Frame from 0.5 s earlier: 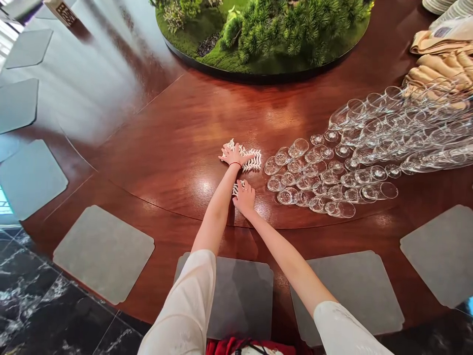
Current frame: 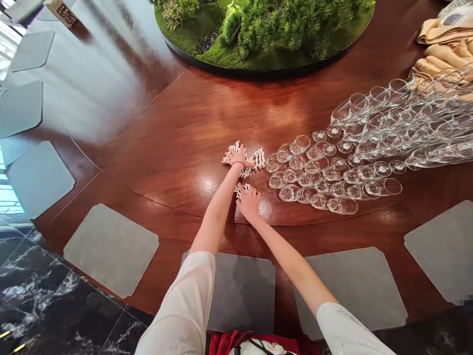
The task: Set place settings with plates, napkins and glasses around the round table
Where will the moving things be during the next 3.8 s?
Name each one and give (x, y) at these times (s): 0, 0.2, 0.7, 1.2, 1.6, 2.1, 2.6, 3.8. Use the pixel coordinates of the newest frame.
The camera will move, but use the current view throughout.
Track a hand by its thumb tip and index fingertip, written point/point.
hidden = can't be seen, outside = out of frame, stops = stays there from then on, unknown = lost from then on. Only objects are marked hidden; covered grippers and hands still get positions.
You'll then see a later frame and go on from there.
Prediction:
bunch of white chopstick rests: (242, 191) (245, 194) (246, 174) (248, 156) (247, 160) (244, 158) (244, 176) (247, 185)
stack of wavy white chopstick rests: (233, 153) (234, 157) (220, 173) (219, 176) stops
left hand: (254, 167)/(241, 146) (250, 172)/(241, 148) (235, 188)/(228, 165) unknown
right hand: (240, 198)/(240, 183) (242, 202)/(243, 187) (241, 172)/(245, 163) (245, 157)/(253, 149) (246, 159)/(251, 148) (243, 160)/(251, 150) (239, 181)/(245, 171) (251, 191)/(253, 185)

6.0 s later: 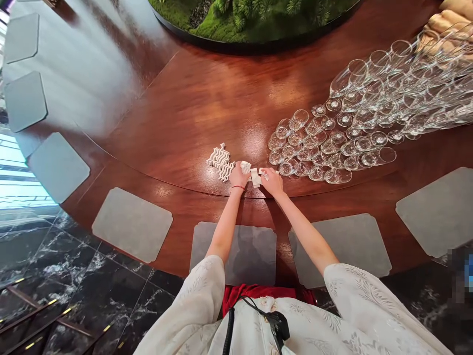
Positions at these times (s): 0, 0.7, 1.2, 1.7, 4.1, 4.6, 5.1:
bunch of white chopstick rests: (253, 175) (259, 177) (256, 179) (258, 184) outside outside outside
left hand: (250, 174)/(242, 165) (248, 169)/(244, 157) (252, 181)/(244, 163) (255, 183)/(248, 173) unknown
right hand: (263, 178)/(261, 172) (271, 178)/(268, 175) (264, 181)/(268, 177) (262, 186)/(265, 185) outside outside outside

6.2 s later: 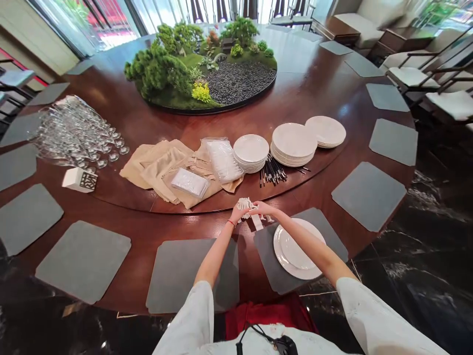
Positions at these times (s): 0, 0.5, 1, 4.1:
bunch of white chopstick rests: (250, 212) (248, 191) (248, 187) hidden
left hand: (253, 208)/(248, 203) (245, 189)/(237, 182) (242, 196)/(235, 185) outside
right hand: (249, 215)/(252, 209) (246, 191)/(248, 190) (255, 182)/(259, 178) (26, 193)/(31, 191)

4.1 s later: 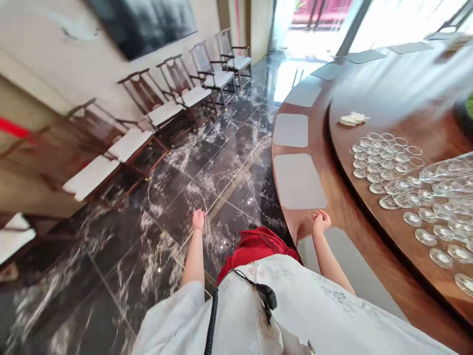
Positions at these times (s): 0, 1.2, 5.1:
stack of wavy white chopstick rests: (353, 118) (353, 118) outside
left hand: (204, 213)/(206, 213) (254, 113)/(254, 115) outside
right hand: (318, 213)/(317, 210) (339, 128)/(343, 133) unknown

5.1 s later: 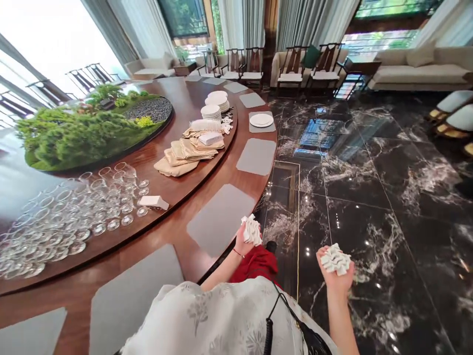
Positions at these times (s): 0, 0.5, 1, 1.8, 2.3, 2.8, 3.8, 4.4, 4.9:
stack of wavy white chopstick rests: (252, 231) (296, 151) (245, 142) (218, 144) (220, 139) stops
stack of wavy white chopstick rests: (336, 259) (315, 166) (306, 123) (268, 116) (229, 118) stops
single white chopstick rest: hidden hidden hidden hidden hidden hidden (253, 110) (257, 120) (253, 121)
left hand: (247, 220)/(256, 222) (289, 151)/(296, 151) (244, 140)/(242, 143) (222, 148)/(217, 147) (226, 145)/(218, 145) (251, 137)/(244, 139) (262, 134)/(256, 137) (260, 136)/(258, 139) (260, 142)/(257, 145)

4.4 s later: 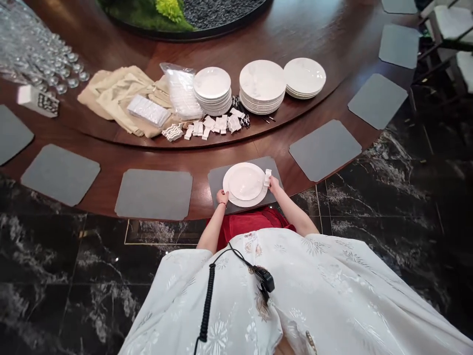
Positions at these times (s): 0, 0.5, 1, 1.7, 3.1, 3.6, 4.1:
small plastic pack of white sachets: (149, 110) (149, 110) (149, 110) (149, 110) (146, 114) (201, 177) (216, 198)
left hand: (230, 191)/(228, 190) (222, 194)/(218, 191) (219, 200)/(216, 196) (215, 199)/(212, 193) (138, 115)/(139, 115) (173, 151)/(175, 151) (195, 173)/(206, 177)
right hand: (268, 175)/(268, 176) (267, 171)/(268, 173) (266, 172)/(267, 172) (271, 174)/(272, 176) (262, 189)/(265, 191) (200, 173)/(204, 162) (223, 174)/(222, 177)

